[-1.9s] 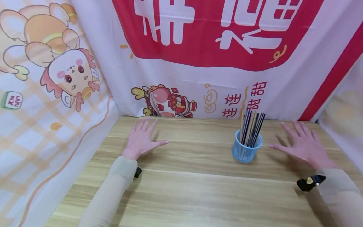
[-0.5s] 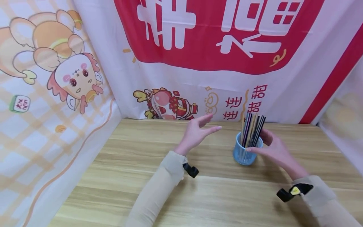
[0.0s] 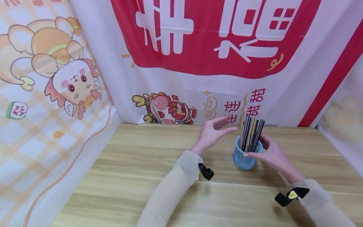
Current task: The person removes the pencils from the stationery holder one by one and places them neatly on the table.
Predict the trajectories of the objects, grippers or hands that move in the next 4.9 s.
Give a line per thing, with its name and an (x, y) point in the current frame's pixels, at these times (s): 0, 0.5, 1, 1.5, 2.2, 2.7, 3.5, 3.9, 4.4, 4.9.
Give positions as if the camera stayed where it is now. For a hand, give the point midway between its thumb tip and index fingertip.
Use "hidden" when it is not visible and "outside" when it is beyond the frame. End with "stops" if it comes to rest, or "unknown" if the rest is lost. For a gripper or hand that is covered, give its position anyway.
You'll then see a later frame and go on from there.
yellow pencil: hidden (242, 135) (242, 137) (241, 136) (234, 116) (224, 119) (217, 142) (217, 150) stops
left hand: (229, 122) (239, 128) (239, 135) (238, 132) (230, 112) (220, 111) (214, 133) (213, 140) stops

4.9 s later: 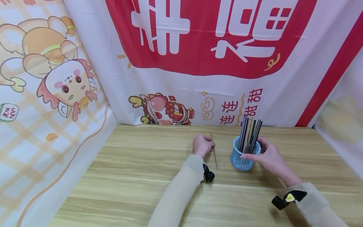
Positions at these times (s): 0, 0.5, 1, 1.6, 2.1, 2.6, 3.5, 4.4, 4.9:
teal pencil: hidden hidden hidden hidden hidden (240, 136) (231, 119) (214, 124) (208, 137)
left hand: (211, 142) (210, 138) (227, 131) (237, 133) (239, 134) (237, 131) (228, 114) (210, 117) (206, 128)

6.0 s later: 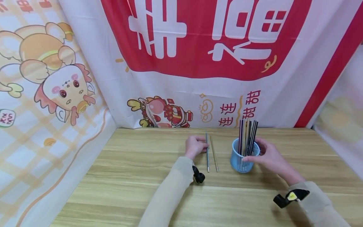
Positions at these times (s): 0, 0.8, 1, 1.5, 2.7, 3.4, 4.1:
left hand: (205, 142) (205, 144) (205, 144) (205, 144) (218, 127) (232, 136) (238, 136)

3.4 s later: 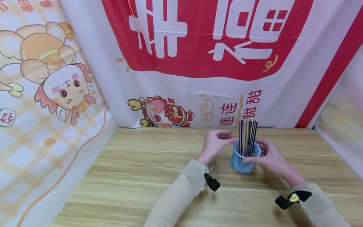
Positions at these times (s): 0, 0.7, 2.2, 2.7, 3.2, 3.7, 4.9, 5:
red pencil: (240, 138) (240, 139) (238, 137) (230, 124) (214, 121) (204, 128) (201, 149) (201, 150)
left hand: (232, 136) (239, 136) (236, 132) (227, 117) (212, 115) (201, 118) (197, 137) (197, 138)

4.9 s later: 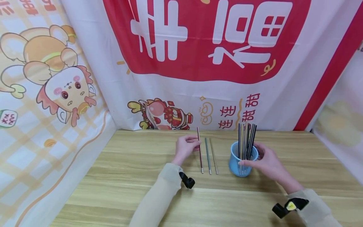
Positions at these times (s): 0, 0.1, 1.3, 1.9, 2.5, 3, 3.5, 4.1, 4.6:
left hand: (197, 139) (197, 140) (199, 146) (198, 143) (214, 134) (232, 139) (236, 138) stops

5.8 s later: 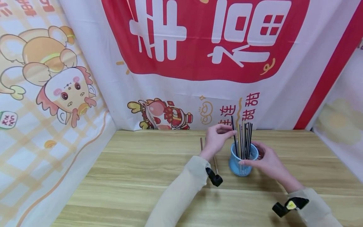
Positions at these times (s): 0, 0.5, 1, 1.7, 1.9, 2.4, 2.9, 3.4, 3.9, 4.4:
dark striped pencil: (234, 136) (232, 132) (223, 128) (203, 128) (200, 131) (195, 136) (195, 146) (197, 152) (197, 155) (197, 155)
left hand: (232, 129) (227, 124) (218, 120) (199, 121) (196, 123) (192, 127) (192, 133) (194, 140) (195, 144) (195, 145)

